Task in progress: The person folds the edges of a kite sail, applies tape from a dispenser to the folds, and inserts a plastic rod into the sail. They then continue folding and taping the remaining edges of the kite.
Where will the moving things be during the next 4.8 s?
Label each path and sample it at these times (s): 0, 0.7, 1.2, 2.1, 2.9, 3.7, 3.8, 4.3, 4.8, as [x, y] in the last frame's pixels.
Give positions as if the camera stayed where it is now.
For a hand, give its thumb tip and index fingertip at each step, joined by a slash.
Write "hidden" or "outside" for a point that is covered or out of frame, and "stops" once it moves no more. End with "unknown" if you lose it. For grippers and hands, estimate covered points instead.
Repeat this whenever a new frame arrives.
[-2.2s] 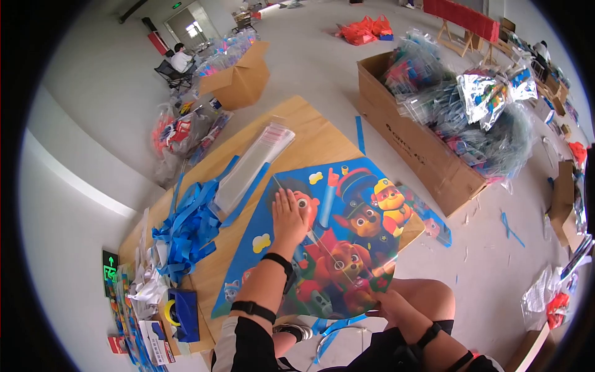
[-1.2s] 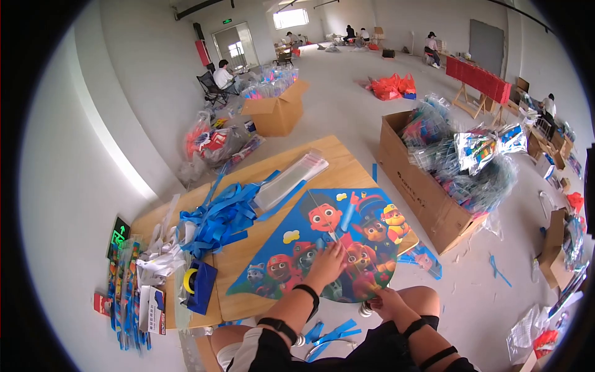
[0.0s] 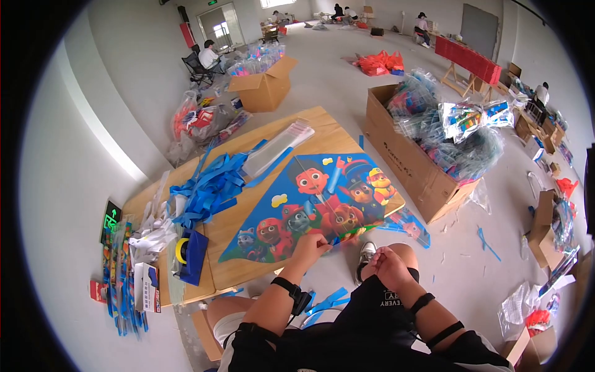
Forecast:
blue cartoon-print kite sail: [321, 206] [323, 207] [322, 207] [322, 206] [317, 209] [318, 205] [320, 204] [314, 194] [348, 179]
left hand: [332, 247]/[324, 245] [332, 254]/[321, 249] [330, 244]/[327, 244] [333, 243]/[326, 242] [333, 278]/[343, 266] [321, 268]/[330, 251] [318, 265]/[322, 245] [326, 280]/[328, 263] [193, 211]/[205, 187]
right hand: [384, 249]/[378, 253] [359, 250]/[353, 234] [361, 253]/[356, 243] [351, 258]/[352, 253] [369, 228]/[360, 227] [354, 206]/[347, 209] [347, 201]/[342, 205] [364, 154]/[349, 152] [456, 207]/[422, 184]

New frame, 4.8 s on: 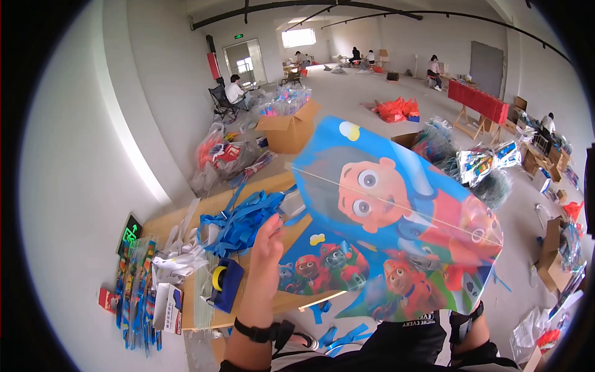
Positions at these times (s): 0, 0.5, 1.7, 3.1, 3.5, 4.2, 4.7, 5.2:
blue cartoon-print kite sail: [402, 219] [369, 254] [359, 309] [352, 325] [322, 300] [321, 325] [305, 342] [303, 333]
left hand: [278, 239]/[279, 219] [273, 212]/[280, 204] [328, 240]/[303, 209] [323, 260]/[311, 263] [246, 225]/[248, 233] [319, 287]/[314, 280] [326, 329]/[327, 318] [285, 311]/[280, 304]
right hand: [480, 234]/[456, 220] [453, 259]/[431, 254] [341, 245]/[343, 234] [335, 272]/[342, 249] [387, 249]/[396, 240] [350, 286]/[349, 252] [338, 336]/[316, 306] [315, 310]/[318, 302]

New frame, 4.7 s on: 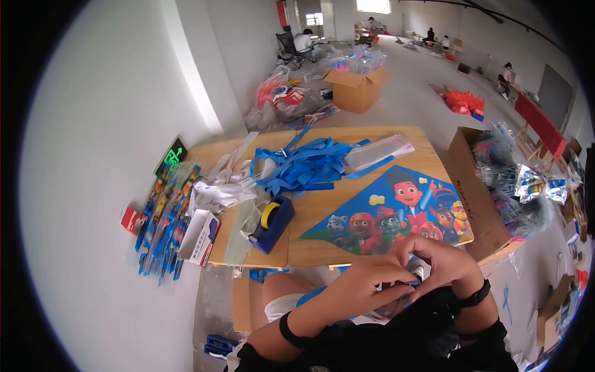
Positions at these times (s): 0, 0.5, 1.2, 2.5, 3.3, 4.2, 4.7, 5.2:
blue cartoon-print kite sail: [377, 302] [368, 292] [362, 291] [357, 294] [387, 305] [378, 309] stops
left hand: [404, 291]/[409, 279] [358, 263]/[356, 255] [255, 223]/[256, 235] [238, 236]/[281, 240] [377, 257]/[386, 250] [371, 265]/[381, 254] [375, 261]/[374, 231] [371, 257]/[374, 250]
right hand: [408, 302]/[400, 263] [383, 270]/[389, 262] [389, 283]/[395, 273] [375, 293]/[377, 285] [399, 297]/[399, 288] [388, 302]/[389, 289] stops

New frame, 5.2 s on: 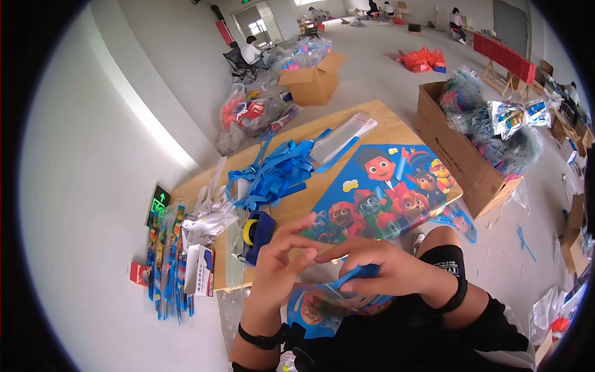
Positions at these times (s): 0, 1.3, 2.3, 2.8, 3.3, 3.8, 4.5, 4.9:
blue cartoon-print kite sail: [333, 299] [346, 288] [345, 290] [346, 286] [351, 284] stops
piece of clear tape: [318, 253] [327, 242] [320, 243] [296, 252] [328, 235] [326, 236] [325, 235] [324, 240]
left hand: [316, 253]/[321, 245] [316, 254]/[323, 245] [312, 248]/[315, 243] [290, 250]/[292, 246] [321, 244]/[319, 235] [319, 243]/[321, 235] [324, 243]/[318, 233] [328, 249]/[317, 234]
right hand: [347, 291]/[343, 279] [337, 258]/[342, 249] [335, 256]/[340, 248] [341, 247]/[348, 238] [340, 253]/[348, 244] [338, 252]/[343, 244] stops

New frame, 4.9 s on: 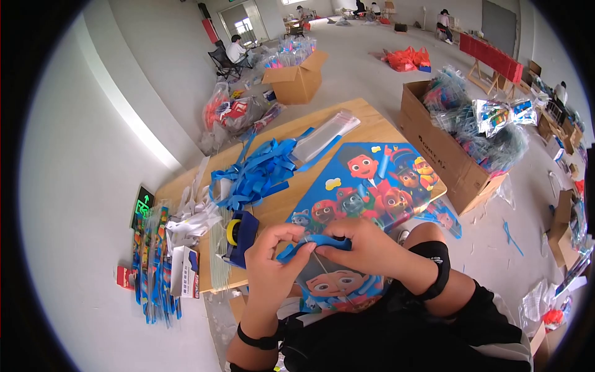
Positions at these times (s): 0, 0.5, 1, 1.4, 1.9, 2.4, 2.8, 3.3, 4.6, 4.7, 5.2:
blue cartoon-print kite sail: [338, 284] [335, 283] [338, 284] [340, 284] [338, 284] [331, 282] [347, 274] [362, 210] [368, 191] [358, 198] [355, 240]
left hand: [311, 247]/[299, 232] [305, 244]/[279, 218] [305, 248]/[294, 243] [309, 252]/[304, 247] [308, 259]/[304, 251] [311, 264]/[303, 254] [331, 295]/[330, 284] [340, 296]/[346, 292] [347, 285]/[351, 289] [341, 278]/[342, 272] [337, 269]/[338, 265]
right hand: [324, 253]/[325, 245] [321, 255]/[323, 246] [319, 257]/[328, 248] [322, 263]/[322, 250] [321, 257]/[322, 247] [328, 268]/[329, 254] [364, 285]/[360, 271] [370, 268]/[361, 274] [371, 266]/[358, 260] [358, 272]/[351, 249] [357, 274]/[358, 265]

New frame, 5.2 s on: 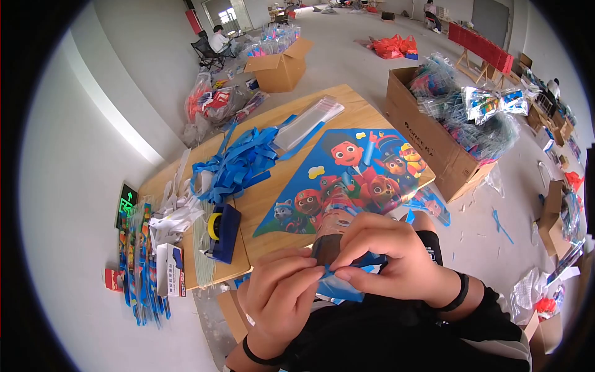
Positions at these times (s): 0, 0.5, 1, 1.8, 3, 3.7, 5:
blue cartoon-print kite sail: [337, 237] [334, 238] [333, 278] [343, 284] [340, 284] [332, 259] [357, 192]
left hand: [319, 269]/[318, 266] [322, 266]/[314, 265] [316, 264]/[310, 256] [322, 267]/[312, 257] [325, 264]/[317, 253] [303, 245]/[290, 218] [301, 168]/[299, 161]
right hand: [341, 276]/[341, 266] [340, 275]/[342, 271] [337, 263]/[339, 253] [351, 232]/[352, 228] [343, 253]/[351, 241] [349, 239]/[353, 218] [413, 145]/[410, 131]

